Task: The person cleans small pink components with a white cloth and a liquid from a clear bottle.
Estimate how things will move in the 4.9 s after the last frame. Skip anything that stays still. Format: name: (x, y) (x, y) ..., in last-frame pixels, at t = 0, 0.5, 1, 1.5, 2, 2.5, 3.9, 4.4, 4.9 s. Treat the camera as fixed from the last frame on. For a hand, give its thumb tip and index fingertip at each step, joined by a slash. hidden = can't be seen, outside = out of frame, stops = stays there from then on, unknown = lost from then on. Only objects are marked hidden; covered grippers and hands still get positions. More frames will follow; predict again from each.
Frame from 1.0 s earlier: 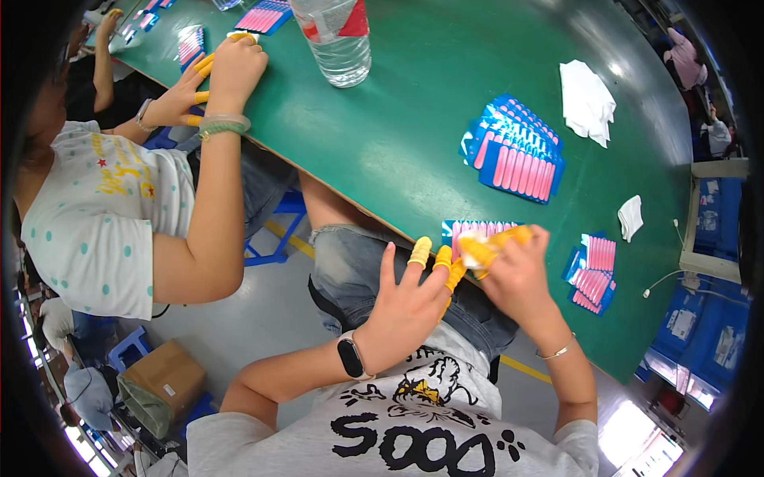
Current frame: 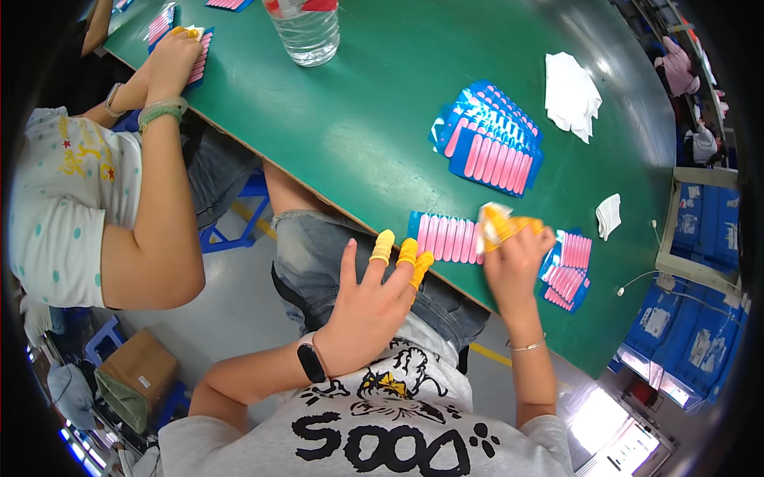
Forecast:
white wiping cloth: (492, 225) (535, 232) (528, 248) (562, 282) (592, 303) (503, 283) (276, 370) (591, 228) (468, 291)
blue sheet of pink components: (449, 237) (467, 233) (483, 279) (576, 310) (600, 296) (592, 289) stops
blue sheet of pink components: (497, 163) (497, 163) (497, 163) (497, 163) (497, 163) (497, 163) (497, 163) (497, 163) (467, 206)
left hand: (402, 301)/(416, 265) (435, 290)/(444, 242) (439, 284)/(465, 247) (508, 313)/(512, 295) (555, 272)/(527, 264) (538, 260)/(507, 262) (376, 294)/(407, 274) (500, 281)/(516, 245) (417, 261)/(426, 213)
right hand: (489, 239)/(490, 226) (528, 239)/(535, 222) (520, 250)/(530, 234) (570, 272)/(560, 258) (599, 310)/(601, 293) (517, 269)/(485, 239) (286, 361)/(224, 310) (613, 223)/(604, 178) (467, 289)/(472, 268)

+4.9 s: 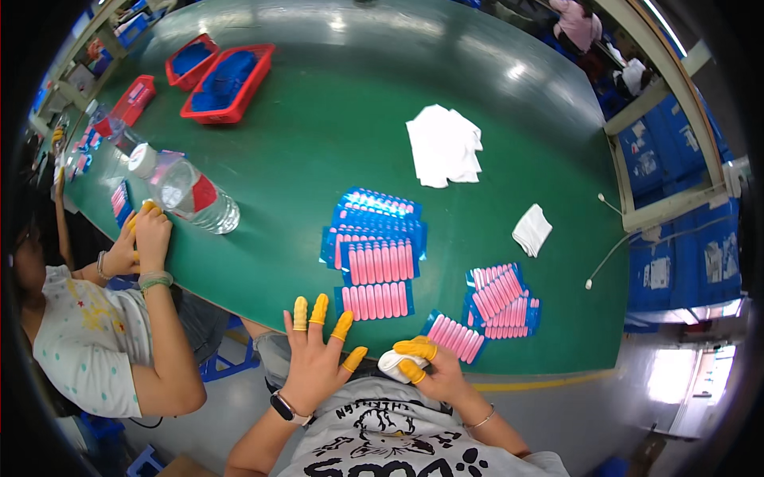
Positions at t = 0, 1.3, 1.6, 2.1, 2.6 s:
white wiping cloth: (400, 365) (385, 323) (403, 317) (383, 322) (378, 333)
blue sheet of pink components: (375, 299) (401, 308) (392, 317) (397, 303) (396, 307)
left hand: (358, 352)/(347, 315) (389, 375)/(380, 336) (391, 382)/(383, 340) (382, 382)/(374, 349) (382, 381)/(375, 353)
right hand: (399, 363)/(397, 346) (390, 337)/(380, 323) (405, 324)/(397, 311) (389, 333)/(380, 322) (387, 340)/(387, 336)

